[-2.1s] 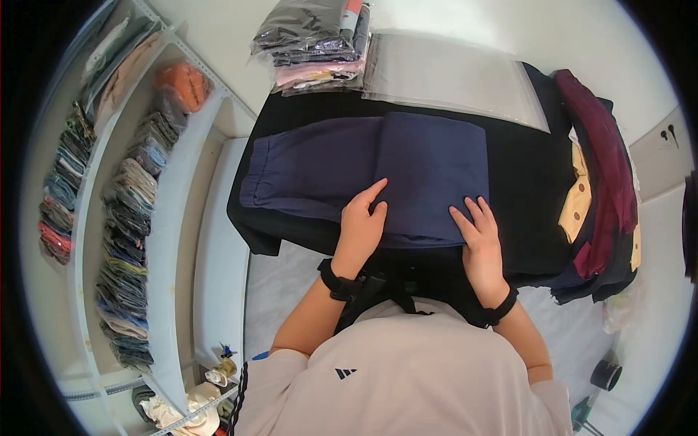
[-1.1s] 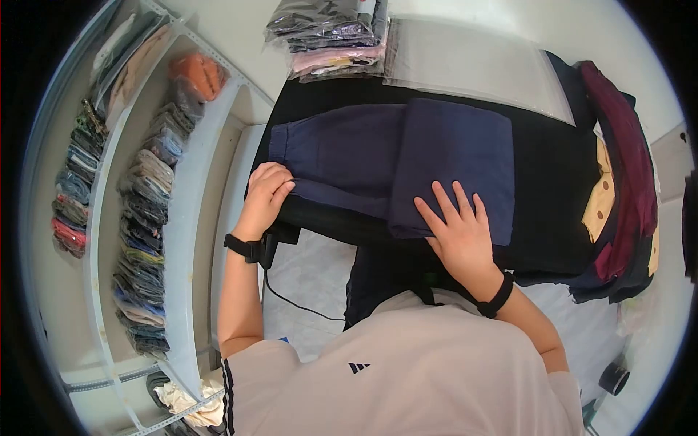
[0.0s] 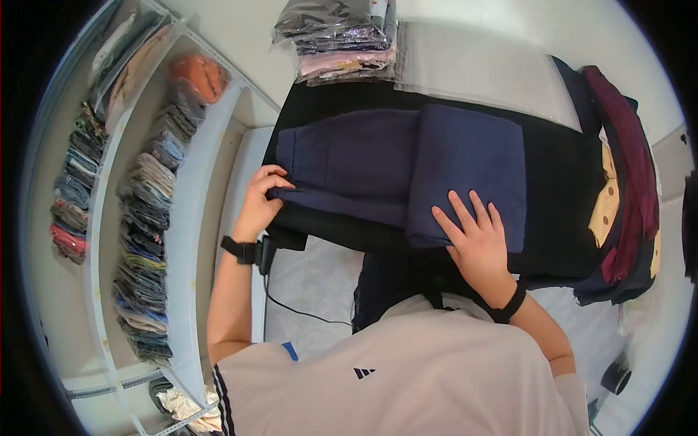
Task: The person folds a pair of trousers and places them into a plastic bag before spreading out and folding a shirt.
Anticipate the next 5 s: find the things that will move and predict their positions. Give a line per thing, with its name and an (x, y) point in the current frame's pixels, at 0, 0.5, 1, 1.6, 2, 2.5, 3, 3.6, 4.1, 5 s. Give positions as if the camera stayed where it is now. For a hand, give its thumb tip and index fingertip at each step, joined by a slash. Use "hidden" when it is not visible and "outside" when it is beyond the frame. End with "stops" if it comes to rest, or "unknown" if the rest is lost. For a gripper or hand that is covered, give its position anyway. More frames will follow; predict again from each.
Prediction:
navy blue trousers: (409, 172) (410, 172) (446, 164) (483, 182) (477, 181) (466, 186) (467, 182) (471, 188) (469, 181) (474, 181)
left hand: (279, 204)/(290, 191) (288, 187)/(296, 185) (417, 148)/(395, 125) (448, 238)/(463, 203) (423, 237)/(430, 215) (420, 235)/(429, 220) (425, 234)/(435, 229) stops
right hand: (451, 246)/(435, 210) (450, 246)/(436, 211) (450, 246)/(441, 211) (498, 285)/(492, 262) (474, 119)/(472, 104) (414, 121)/(417, 112) (412, 106)/(419, 110) (412, 117)/(416, 108) (426, 89)/(436, 92) (497, 82)/(516, 100)

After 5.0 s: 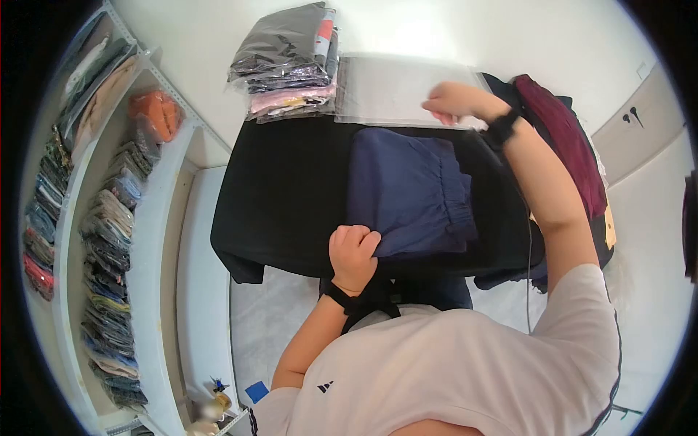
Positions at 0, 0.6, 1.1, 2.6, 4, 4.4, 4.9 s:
navy blue trousers: (410, 193) (405, 188) (408, 191) (415, 195) (525, 206) (516, 218) (523, 221)
clear plastic bag: (410, 90) (410, 90) (410, 90) (410, 90) (410, 90) (419, 94) (435, 110)
left hand: (368, 247)/(375, 240) (437, 221)/(445, 195) (449, 192)/(436, 177) (459, 256)/(465, 202) (354, 124)/(357, 116) (354, 114)/(360, 103) (441, 157)/(439, 152)
right hand: (425, 104)/(442, 117) (453, 169)/(459, 172) (452, 172)/(457, 181) (455, 181)/(451, 170) (563, 233)/(546, 222) (547, 239)/(539, 229) (555, 240)/(550, 228)

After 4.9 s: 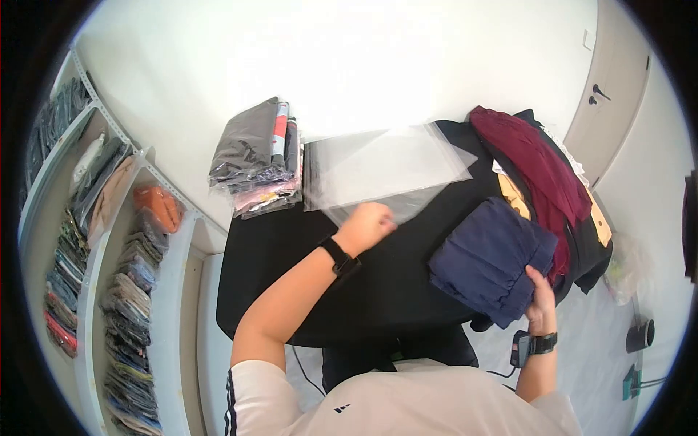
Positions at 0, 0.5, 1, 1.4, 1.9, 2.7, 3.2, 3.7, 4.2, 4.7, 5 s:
navy blue trousers: (493, 259) (568, 253) (526, 267) (463, 302) (445, 275) (425, 273) (398, 260) (380, 243) (365, 217) (380, 209) (383, 207)
clear plastic bag: (390, 177) (400, 223) (394, 221) (395, 227) (382, 215) (381, 234) (372, 225) (373, 231) (377, 227) (387, 223) (390, 221)
left hand: (390, 226)/(389, 221) (379, 277)/(374, 248) (390, 295)/(391, 268) (375, 264)/(393, 235) (373, 283)/(397, 253) (429, 346)/(432, 325) (429, 326)/(423, 298) (409, 322)/(406, 297) (400, 320)/(400, 300) (393, 327)/(395, 308) (392, 326)/(395, 307)
right hand: (528, 267)/(525, 256) (603, 283)/(594, 271) (568, 287)/(558, 274) (517, 306)/(499, 302) (495, 267)/(478, 265) (471, 275)/(457, 273) (436, 265)/(423, 261) (412, 248)/(402, 245) (380, 206)/(373, 212) (383, 206)/(374, 212) (388, 204)/(379, 209)

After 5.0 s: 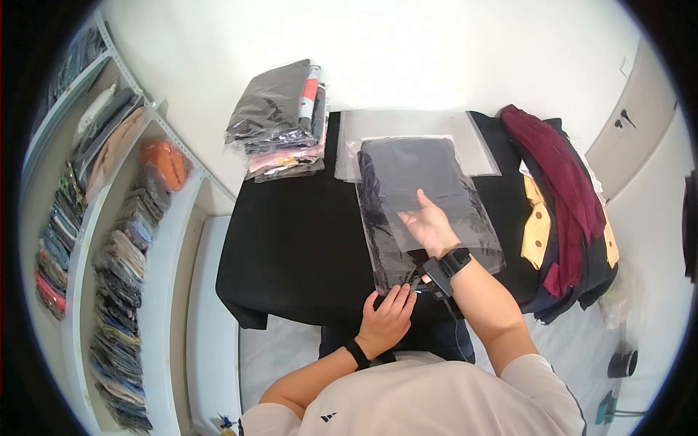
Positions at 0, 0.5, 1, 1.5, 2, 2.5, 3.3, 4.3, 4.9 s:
navy blue trousers: (414, 189) (418, 185) (420, 185) (425, 189) (428, 182) (430, 233) (429, 243) (427, 240) (428, 237)
clear plastic bag: (421, 205) (425, 211) (422, 213) (429, 215) (427, 205) (426, 269) (426, 260) (424, 242) (427, 239)
left hand: (406, 315)/(412, 296) (382, 325)/(392, 317) (375, 219)/(368, 237) (375, 206)/(366, 224) (358, 195)/(359, 201) (352, 279)/(356, 282) (348, 295)/(353, 289) (352, 257)/(353, 277) (362, 244)/(357, 232)
right hand: (418, 187)/(406, 190) (448, 294)/(434, 297) (473, 213)/(475, 222) (471, 204)/(473, 212) (476, 200)/(480, 205) (491, 274)/(488, 280) (489, 295)/(484, 290) (490, 267)/(484, 275) (418, 278)/(422, 250)

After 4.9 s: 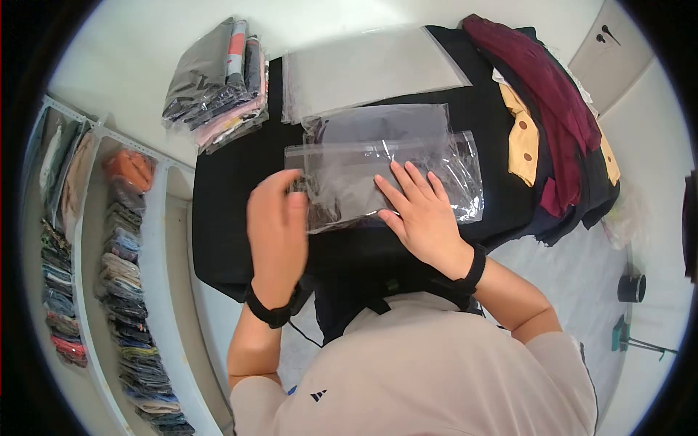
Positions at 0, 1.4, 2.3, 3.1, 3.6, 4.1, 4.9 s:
navy blue trousers: (380, 163) (380, 160) (380, 151) (373, 156) (378, 154) (382, 162) (359, 133)
clear plastic bag: (382, 167) (380, 161) (380, 151) (376, 156) (380, 154) (382, 162) (359, 131)
left hand: (297, 190)/(292, 177) (353, 188)/(366, 150) (347, 182)/(363, 147) (343, 161)/(353, 111) (344, 225)/(354, 179) (332, 218)/(342, 177) (295, 176)/(298, 150)
right hand: (384, 214)/(382, 180) (408, 192)/(400, 164) (422, 166)/(399, 150) (450, 207)/(424, 175) (456, 207)/(429, 173) (467, 201)/(457, 158) (427, 147)/(420, 140)

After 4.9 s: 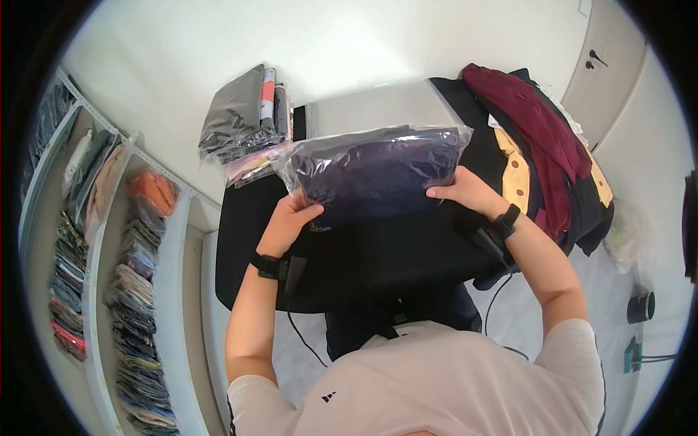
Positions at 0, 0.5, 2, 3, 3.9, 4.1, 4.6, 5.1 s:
navy blue trousers: (374, 177) (385, 221) (387, 230) (235, 94) (234, 89) (233, 89) (246, 88) (246, 88)
clear plastic bag: (374, 174) (385, 223) (385, 232) (234, 97) (232, 92) (232, 91) (245, 90) (245, 90)
left hand: (321, 209)/(324, 188) (331, 218)/(320, 230) (337, 222)/(353, 225) (217, 106)/(219, 110) (240, 93)/(225, 83) (252, 98)/(239, 95) (335, 144)/(327, 151) (378, 187)/(370, 205)
right hand: (428, 187)/(423, 182) (440, 190)/(432, 205) (438, 204)/(448, 208) (483, 223)/(484, 221) (482, 225)/(483, 222) (483, 225)/(483, 222) (481, 223)/(481, 222) (553, 141)/(555, 139)

